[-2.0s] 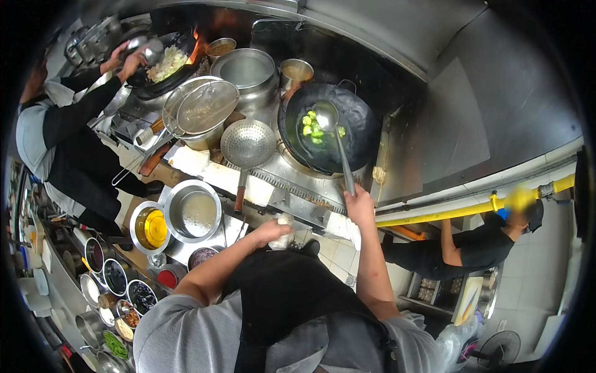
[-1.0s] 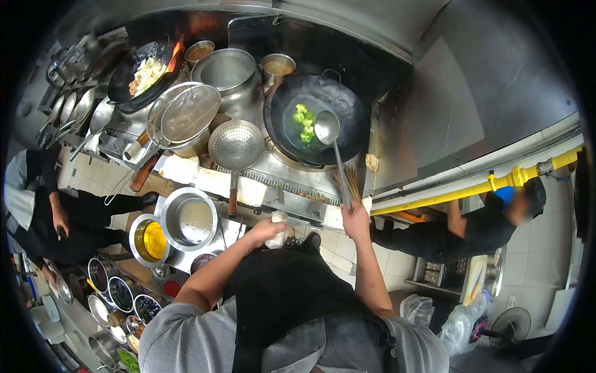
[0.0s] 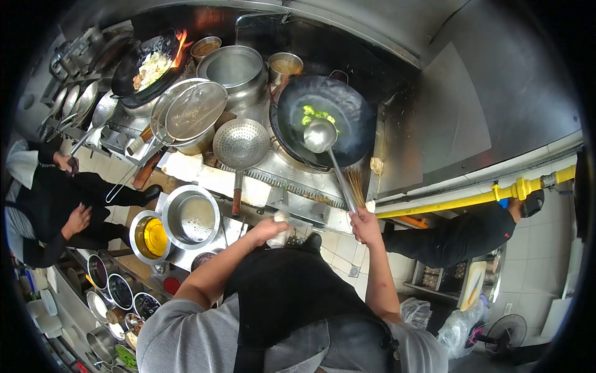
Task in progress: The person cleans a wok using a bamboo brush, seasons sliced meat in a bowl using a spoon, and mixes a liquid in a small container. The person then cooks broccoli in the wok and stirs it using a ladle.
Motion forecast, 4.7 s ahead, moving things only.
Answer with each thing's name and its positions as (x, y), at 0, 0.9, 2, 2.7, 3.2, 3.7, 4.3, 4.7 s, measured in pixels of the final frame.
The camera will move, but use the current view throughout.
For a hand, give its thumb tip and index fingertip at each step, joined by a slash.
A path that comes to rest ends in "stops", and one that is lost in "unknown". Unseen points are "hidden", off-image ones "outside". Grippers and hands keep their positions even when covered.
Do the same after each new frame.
long steel ladle: (331, 156) (287, 117) (293, 87) (250, 84) (273, 109) (299, 108) (345, 122) (368, 143)
white cloth: (278, 230) (278, 230) (221, 205) (227, 193) (229, 187) (227, 205) (201, 213) (248, 257)
perforated steel skimmer with wooden handle: (241, 151) (241, 151) (239, 150) (244, 146) (245, 140) (242, 154) (241, 149) (241, 149)
left hand: (290, 225)/(288, 225) (285, 226)/(286, 224) (223, 195)/(237, 194) (235, 183)/(236, 186) (236, 184)/(225, 182) (230, 198)/(236, 199) (201, 200)/(199, 197) (246, 247)/(247, 247)
right hand: (351, 214)/(350, 216) (311, 177)/(315, 165) (309, 144)/(313, 140) (267, 104)/(270, 109) (297, 159)/(300, 158) (317, 181)/(320, 172) (355, 170)/(359, 158) (374, 195)/(375, 180)

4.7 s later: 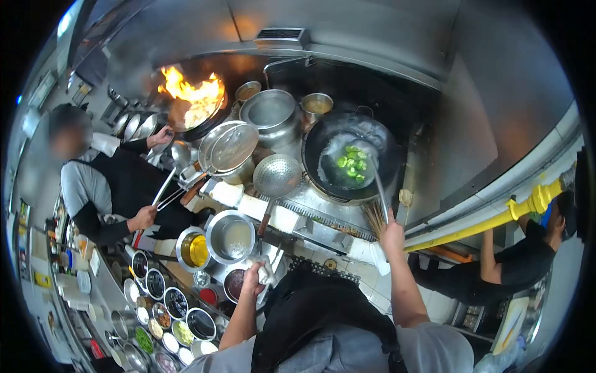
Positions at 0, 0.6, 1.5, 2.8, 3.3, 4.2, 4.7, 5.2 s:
long steel ladle: (375, 173) (297, 161) hidden (276, 182) stops
white cloth: (264, 271) (274, 296) outside (263, 363) (259, 359) (263, 360) stops
left hand: (263, 262)/(265, 262) (279, 294)/(280, 288) (269, 372)/(268, 372) (272, 365)/(269, 363) (264, 360)/(263, 362) (268, 361)/(267, 362) stops
right hand: (386, 224)/(389, 209) (317, 214)/(317, 194) (308, 305)/(313, 303) (338, 322)/(342, 322) (312, 319)/(317, 323) (317, 321)/(321, 324) stops

